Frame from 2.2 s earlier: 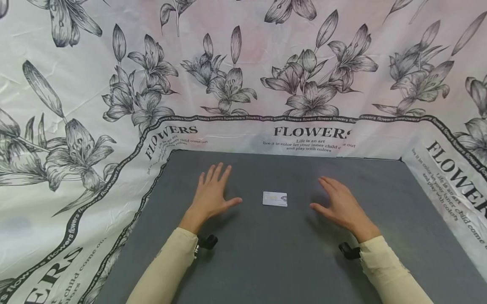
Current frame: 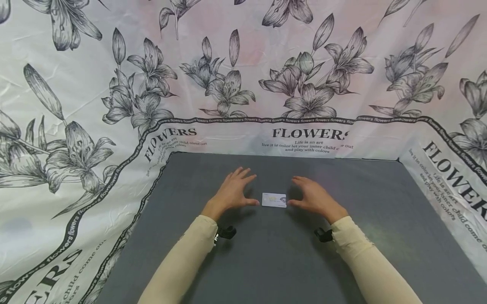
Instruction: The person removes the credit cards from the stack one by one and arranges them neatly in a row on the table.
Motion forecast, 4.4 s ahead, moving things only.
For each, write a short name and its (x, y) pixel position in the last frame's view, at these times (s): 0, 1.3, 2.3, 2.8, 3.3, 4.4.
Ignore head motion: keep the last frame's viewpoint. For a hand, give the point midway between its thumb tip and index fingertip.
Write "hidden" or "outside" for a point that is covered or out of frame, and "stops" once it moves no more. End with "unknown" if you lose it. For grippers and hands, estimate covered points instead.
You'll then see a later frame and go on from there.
left hand: (261, 188) (268, 196) (268, 198) (268, 197) (269, 196) (268, 193)
right hand: (293, 191) (287, 198) stops

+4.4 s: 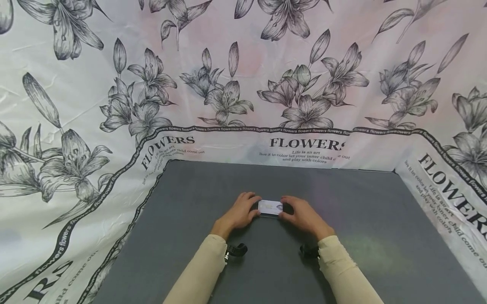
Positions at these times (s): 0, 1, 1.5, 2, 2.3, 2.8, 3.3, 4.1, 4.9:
white credit card: (270, 207) (263, 204) (257, 204) (249, 207) (244, 208) (235, 211) (226, 213) (215, 213) (205, 217)
left hand: (265, 203) (257, 200) (251, 198) (243, 201) (238, 203) (227, 207) (219, 209) (209, 210) (200, 213)
right hand: (283, 207) (277, 204) (271, 204) (263, 207) (258, 209) (249, 211) (240, 213) (229, 214) (219, 217)

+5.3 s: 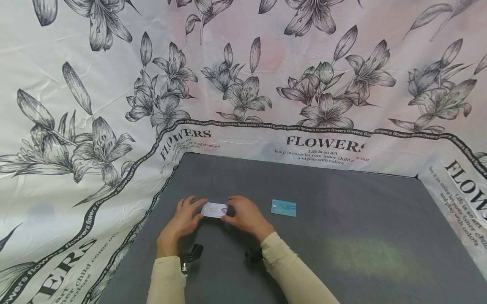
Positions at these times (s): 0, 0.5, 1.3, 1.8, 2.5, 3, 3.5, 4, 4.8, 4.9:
white credit card: (215, 210) (209, 213) (205, 220) (203, 223) stops
left hand: (210, 206) (203, 209) (199, 216) (198, 219) (198, 220) (199, 218) (211, 206) (232, 192) (257, 190) (261, 191)
right hand: (228, 211) (223, 214) (218, 220) (217, 224) (218, 226) (217, 225) (227, 213) (245, 199) (270, 192) (273, 192)

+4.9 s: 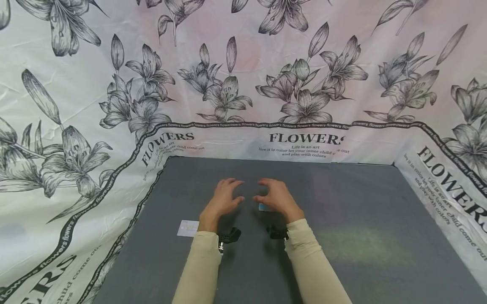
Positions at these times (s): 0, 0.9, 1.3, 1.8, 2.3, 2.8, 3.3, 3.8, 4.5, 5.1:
blue credit card: (263, 208) (263, 208) (263, 208) (271, 204) (270, 203) (270, 202) (269, 198) (264, 196) (254, 200) (244, 205)
left hand: (247, 190) (264, 198) (265, 200) (265, 201) (264, 201) (265, 199) (263, 195) (258, 193) (247, 196) (239, 201)
right hand: (260, 190) (280, 196) (282, 203) (284, 204) (283, 204) (284, 201) (283, 197) (278, 195) (268, 197) (260, 203)

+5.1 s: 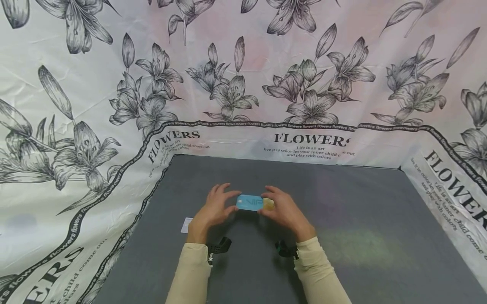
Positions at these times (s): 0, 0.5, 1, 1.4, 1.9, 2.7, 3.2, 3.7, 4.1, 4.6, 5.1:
blue credit card: (250, 203) (242, 206) (235, 209) (231, 212) (227, 216) (222, 222) (222, 225) (221, 227) stops
left hand: (243, 199) (235, 204) (228, 206) (224, 210) (220, 212) (216, 219) (216, 221) (216, 223) stops
right hand: (264, 203) (256, 206) (250, 209) (245, 213) (241, 216) (236, 222) (235, 224) (235, 226) stops

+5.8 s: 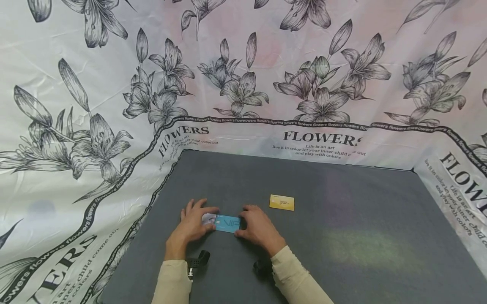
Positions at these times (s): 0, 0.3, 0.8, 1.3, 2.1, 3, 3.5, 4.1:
left hand: (221, 217) (225, 211) (240, 200) (257, 193) (272, 192) (276, 198) stops
right hand: (241, 224) (246, 219) (264, 205) (281, 196) (295, 194) (294, 200) stops

